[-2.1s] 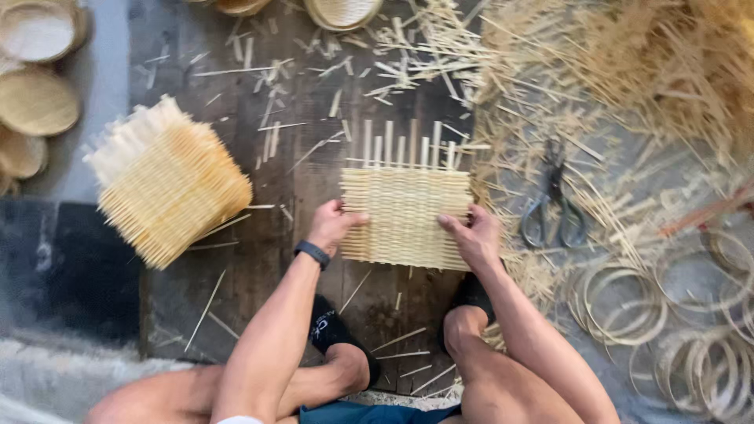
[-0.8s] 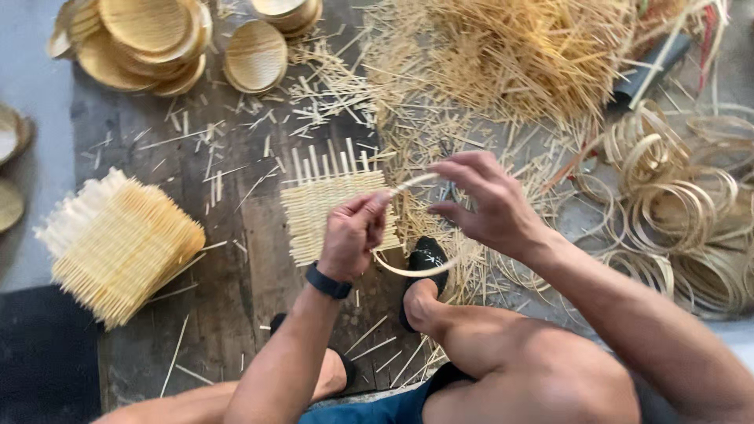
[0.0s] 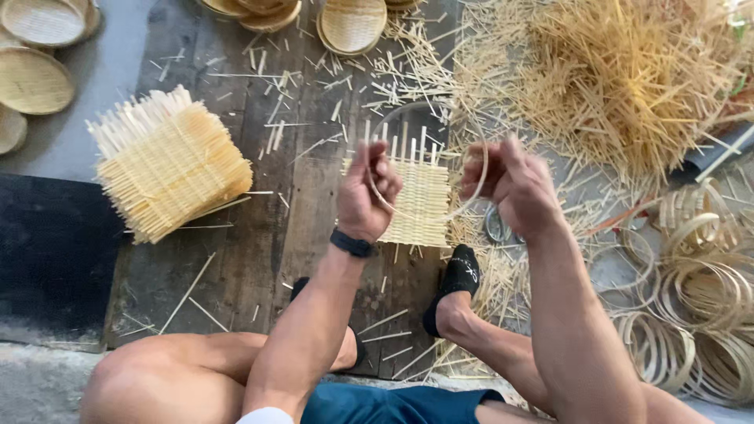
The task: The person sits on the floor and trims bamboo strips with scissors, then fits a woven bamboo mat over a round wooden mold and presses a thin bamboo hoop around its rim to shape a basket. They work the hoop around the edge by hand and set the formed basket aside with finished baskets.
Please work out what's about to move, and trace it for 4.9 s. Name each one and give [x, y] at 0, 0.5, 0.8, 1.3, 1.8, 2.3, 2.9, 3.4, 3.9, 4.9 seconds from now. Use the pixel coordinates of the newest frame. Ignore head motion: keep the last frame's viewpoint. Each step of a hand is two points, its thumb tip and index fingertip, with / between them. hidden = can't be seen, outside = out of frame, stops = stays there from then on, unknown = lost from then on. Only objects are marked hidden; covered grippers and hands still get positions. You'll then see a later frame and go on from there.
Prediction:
woven bamboo mat: [408, 200] [408, 200] [408, 200] [408, 200] [408, 200] [408, 200] [408, 200] [400, 183] [397, 186] [425, 178]
thin bamboo hoop: [426, 163] [419, 223] [411, 186] [405, 199] [390, 222] [389, 216] [394, 222] [401, 229] [401, 236] [401, 193]
left hand: [371, 146]/[395, 152] [397, 162]/[393, 178] [360, 155]/[360, 174] [359, 166]/[368, 179] [354, 220]/[350, 211] [355, 209]/[349, 204] [357, 215]/[353, 213] [395, 197]/[396, 192] [398, 205]/[399, 204] [385, 205]/[387, 188]
right hand: [489, 152]/[469, 159] [459, 174]/[446, 200] [471, 177]/[447, 191] [461, 191]/[448, 190] [426, 220]/[429, 213] [426, 211]/[430, 206] [430, 219]/[434, 215] [378, 280]/[383, 221] [396, 257]/[397, 222] [551, 223]/[558, 226]

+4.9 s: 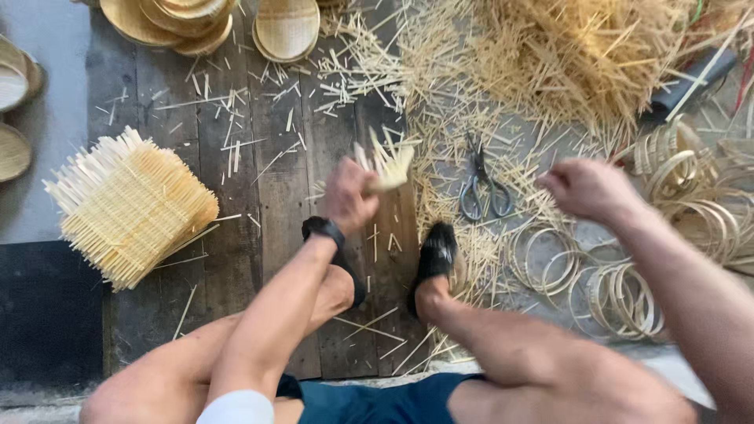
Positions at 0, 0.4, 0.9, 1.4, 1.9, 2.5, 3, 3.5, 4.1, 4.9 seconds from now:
woven bamboo mat: [386, 171] [378, 188] [387, 179] [391, 187] [406, 191] [402, 197] [388, 188] [380, 197] [374, 192] [387, 192]
thin bamboo hoop: [383, 185] [370, 220] [379, 227] [376, 232] [395, 235] [390, 239] [383, 245] [384, 246] [378, 244] [376, 245]
metal scissors: [481, 180] [481, 180] [475, 200] [480, 214] [453, 232] [462, 216] [442, 208] [443, 217] [446, 218] [448, 223]
round wooden mold: hidden [371, 221] [380, 229] [378, 233] [397, 236] [394, 240] [388, 245] [386, 246] [379, 244] [377, 248]
left hand: [372, 199]/[370, 182] [371, 246]/[374, 238] [398, 254]/[384, 212] [404, 249]/[352, 210] [419, 256]/[382, 213] [403, 267]/[390, 212] [407, 266]/[379, 216] [395, 264]/[382, 219] [403, 261]/[357, 221] [369, 276]/[384, 224]
right hand: [538, 185]/[546, 187] [466, 219]/[481, 208] [470, 249]/[487, 239] [473, 260]/[475, 254] [454, 265]/[473, 258] [462, 252]/[480, 238] [451, 247]/[467, 224] stops

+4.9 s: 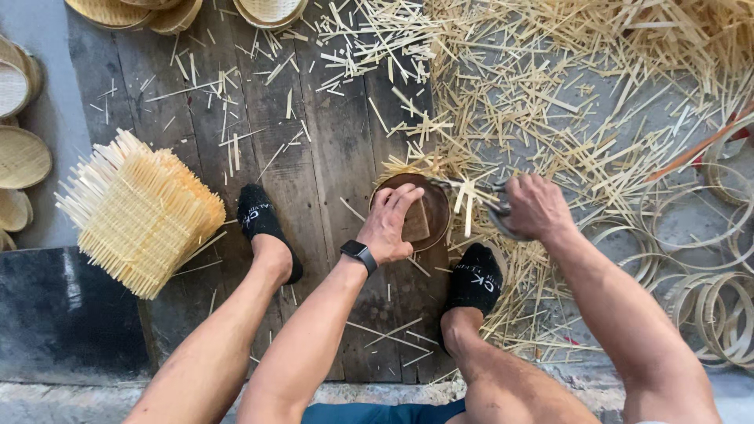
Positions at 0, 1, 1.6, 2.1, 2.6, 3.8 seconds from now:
thin bamboo hoop: [411, 212] [416, 216] [407, 221] [412, 242] [417, 241] [400, 221]
metal scissors: [490, 200] [470, 197] [537, 176] stops
round wooden mold: [412, 214] [418, 218] [407, 223] [412, 246] [416, 243] [399, 219]
left hand: [404, 244]/[419, 190] [411, 241]/[423, 191] [401, 185]/[391, 178] [418, 206]/[415, 204] [383, 232]/[379, 235] [383, 239]/[387, 232]
right hand: [497, 206]/[517, 186] [494, 223]/[504, 187] [486, 218]/[495, 219] [439, 225]/[442, 224] [450, 238]/[449, 237] [430, 230]/[430, 239]

